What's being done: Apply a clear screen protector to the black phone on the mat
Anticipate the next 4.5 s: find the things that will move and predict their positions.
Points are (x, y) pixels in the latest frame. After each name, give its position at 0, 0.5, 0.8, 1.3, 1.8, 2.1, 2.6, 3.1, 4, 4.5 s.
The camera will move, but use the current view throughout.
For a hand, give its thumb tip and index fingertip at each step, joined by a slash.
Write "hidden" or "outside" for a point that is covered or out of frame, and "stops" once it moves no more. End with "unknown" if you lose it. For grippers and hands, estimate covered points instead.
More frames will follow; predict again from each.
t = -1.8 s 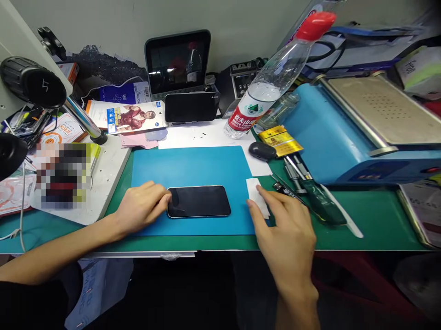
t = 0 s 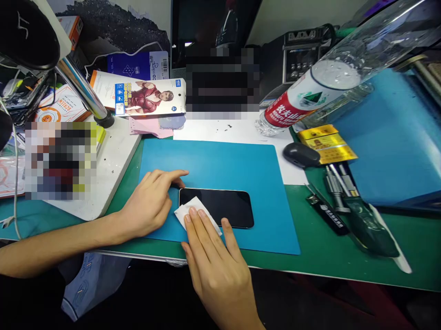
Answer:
white folded cleaning wipe: (195, 216) (237, 202) (214, 195) (217, 195) (226, 199) (228, 203) (220, 209) (219, 208) (241, 208) (188, 206)
left hand: (164, 195)/(188, 176) (170, 190)/(188, 174) (187, 211)/(195, 181) (177, 206)/(195, 181) (176, 207)/(194, 182) (176, 206)/(194, 182) (192, 218)/(196, 184) (192, 218)/(196, 184) (194, 220)/(197, 184) (187, 203)/(195, 181)
right hand: (186, 238)/(185, 213) (220, 223)/(228, 196) (191, 216)/(208, 190) (198, 215)/(212, 191) (208, 216)/(219, 196) (220, 222)/(221, 202) (217, 229)/(216, 208) (214, 229)/(214, 206) (230, 235)/(240, 210) (177, 230)/(181, 206)

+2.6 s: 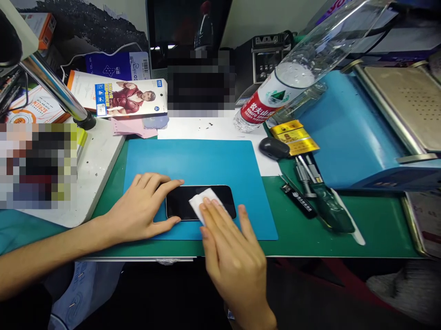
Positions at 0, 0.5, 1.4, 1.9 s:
white folded cleaning wipe: (206, 205) (205, 204) (225, 201) (177, 204)
left hand: (179, 216)/(181, 183) (179, 217)/(182, 183) (181, 218)/(182, 183) (172, 202)/(180, 180)
right hand: (203, 225)/(201, 204) (200, 225)/(199, 203) (215, 230)/(222, 205) (165, 229)/(168, 205)

